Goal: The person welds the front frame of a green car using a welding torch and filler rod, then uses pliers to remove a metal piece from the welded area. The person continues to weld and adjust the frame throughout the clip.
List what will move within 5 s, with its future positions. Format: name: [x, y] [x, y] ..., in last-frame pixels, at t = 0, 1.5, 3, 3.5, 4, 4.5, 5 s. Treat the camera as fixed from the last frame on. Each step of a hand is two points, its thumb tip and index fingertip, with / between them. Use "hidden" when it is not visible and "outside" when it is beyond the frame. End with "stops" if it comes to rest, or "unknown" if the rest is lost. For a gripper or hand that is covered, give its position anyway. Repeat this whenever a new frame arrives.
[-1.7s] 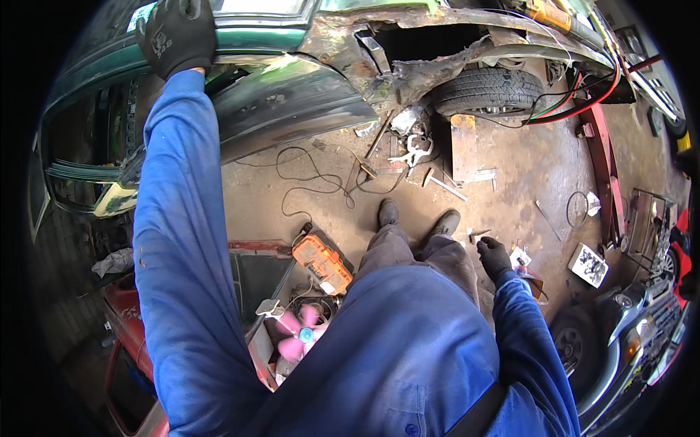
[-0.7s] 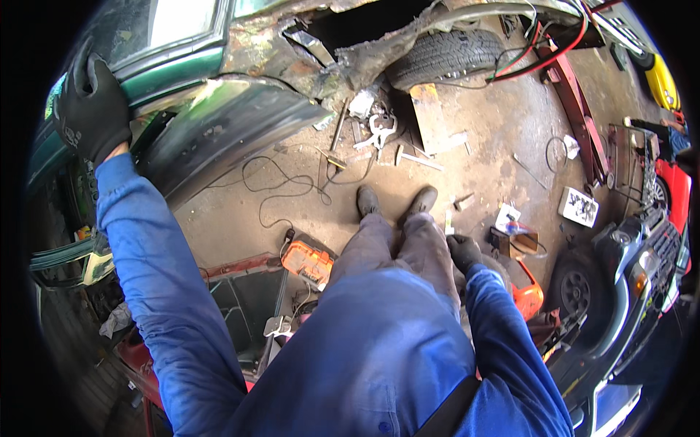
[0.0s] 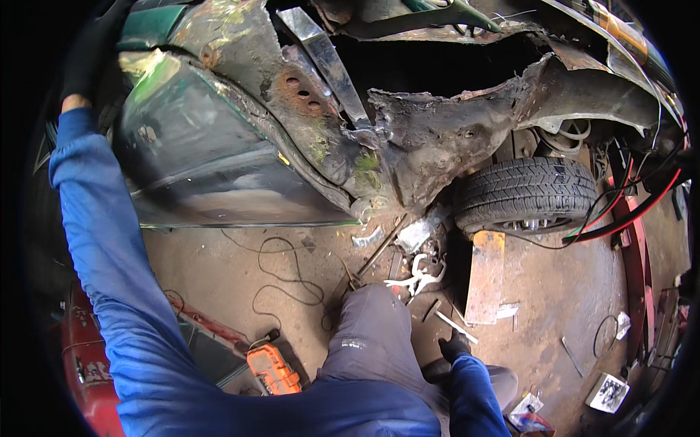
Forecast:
metal-handled hammer: [453, 324] hidden [456, 89] [431, 98] [454, 91] [441, 69] [421, 88]
right hand: [439, 340]/[456, 328] [423, 319]/[438, 312] [466, 172]/[468, 141] [471, 199]/[443, 181] [465, 160]/[439, 169] [445, 144]/[424, 152] [441, 167]/[423, 163]

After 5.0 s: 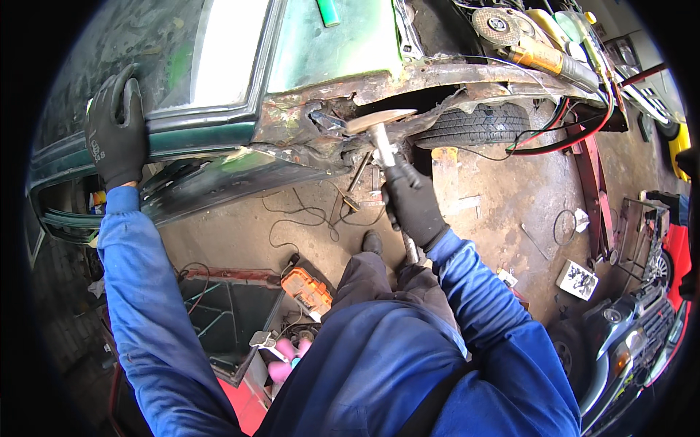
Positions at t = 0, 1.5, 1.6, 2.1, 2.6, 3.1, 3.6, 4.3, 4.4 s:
metal-handled hammer: [388, 161] [441, 231] [447, 233] [494, 230] [441, 269] [376, 341] [385, 321] [388, 316] [386, 314]
left hand: [132, 85]/[129, 65] [106, 108]/[101, 96] [105, 111]/[96, 104] [429, 259]/[419, 249] [410, 253]/[416, 241] [377, 320]/[374, 316] [392, 312]/[393, 316] stops
right hand: [397, 165]/[389, 154] [448, 250]/[444, 226] [458, 252]/[452, 228] [508, 248]/[498, 226] [464, 216]/[443, 200] [360, 113]/[343, 96] [351, 105]/[354, 104] [361, 112]/[359, 108] [362, 111]/[360, 107]

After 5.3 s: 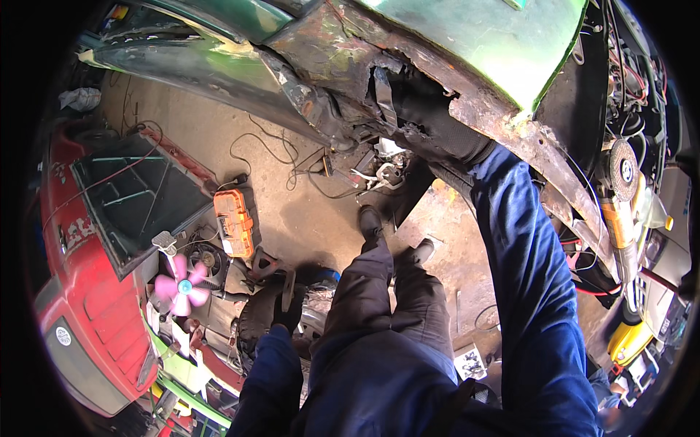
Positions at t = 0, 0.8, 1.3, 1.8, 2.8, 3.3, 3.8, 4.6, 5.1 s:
metal-handled hammer: [288, 294] [289, 296] [290, 293] [283, 286] [546, 230] [562, 100] [565, 127] [576, 156] [576, 156]
left hand: [300, 290]/[296, 291] [304, 293]/[297, 291] [304, 286]/[295, 277] [297, 281]/[290, 275] [304, 396]/[289, 338] unknown
right hand: [409, 104]/[411, 92] [407, 107]/[412, 90] [403, 104]/[414, 85] [407, 140]/[430, 109] [541, 299]/[551, 250] [549, 162]/[546, 147] [570, 156]/[587, 119] [538, 387]/[544, 363] unknown

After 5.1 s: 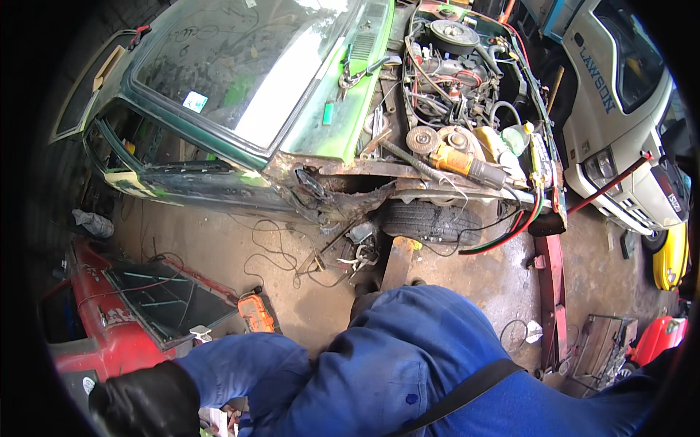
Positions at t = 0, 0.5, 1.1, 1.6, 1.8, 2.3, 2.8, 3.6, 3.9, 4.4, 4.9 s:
locking C-clamp pliers: [358, 260] [358, 260] [358, 260] [358, 260] [354, 264] [362, 272] [353, 256] [343, 301] [356, 306] [372, 297] [333, 245]
left hand: [118, 393]/[139, 397] [342, 393]/[359, 397] [398, 300]/[400, 296] [383, 297]/[385, 295] [389, 294]/[391, 291] [381, 303]/[383, 302] [367, 300]/[370, 302] [347, 295]/[354, 291] [340, 297]/[346, 296] [355, 275]/[353, 270] [303, 229]/[306, 220]

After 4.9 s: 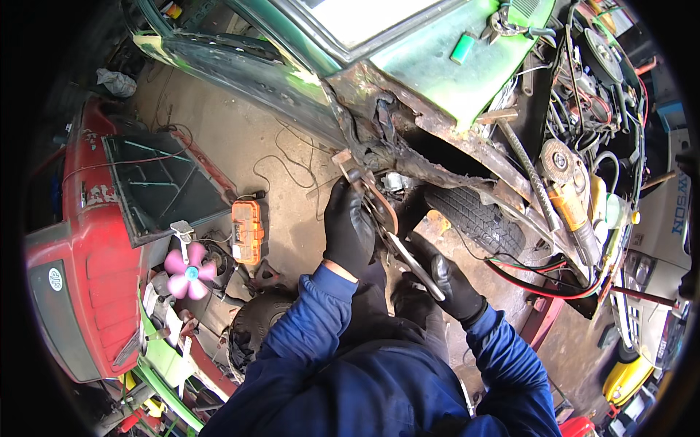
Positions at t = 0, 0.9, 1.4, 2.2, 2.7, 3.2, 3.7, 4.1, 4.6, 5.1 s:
locking C-clamp pliers: [384, 226] [501, 279] [530, 303] [423, 275] [359, 302] [356, 315] [372, 321] [378, 312] [377, 322] [346, 370]
left hand: [351, 184]/[359, 170] [495, 271]/[468, 194] [521, 240]/[550, 199] [317, 244]/[280, 214] [260, 288]/[238, 272] [256, 307]/[240, 288] [269, 302]/[248, 284] [275, 291]/[249, 273] [256, 301]/[226, 278] [210, 327]/[186, 306]
right hand: [425, 270]/[411, 236] [465, 304]/[448, 283] [522, 320]/[476, 323] [522, 295]/[495, 308] [472, 324]/[478, 293] [468, 319]/[473, 296] [485, 326]/[472, 329] [498, 322]/[475, 330] [496, 324]/[468, 336] [502, 329]/[495, 371]

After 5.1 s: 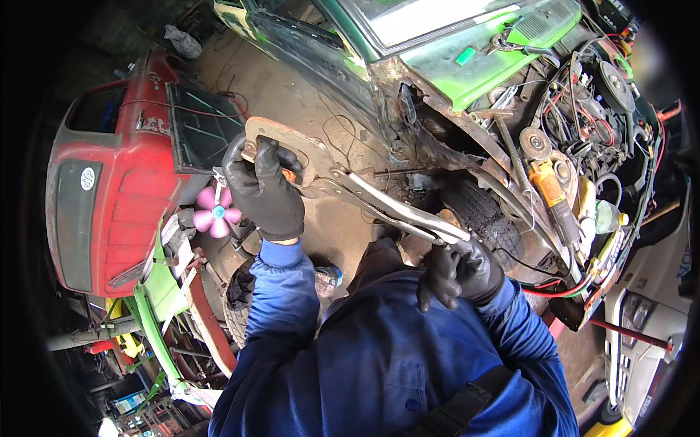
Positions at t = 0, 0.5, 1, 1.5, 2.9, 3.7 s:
locking C-clamp pliers: [331, 182] [210, 158] [273, 136] [355, 164] [443, 155] hidden
left hand: [262, 144]/[250, 136] [161, 112]/[167, 100] [229, 102]/[212, 81] [332, 140]/[340, 112] outside outside
right hand: [460, 232]/[453, 279] [372, 215]/[380, 265] [316, 190]/[323, 173] [355, 195]/[364, 187] [447, 163]/[454, 145] [438, 150]/[445, 141]

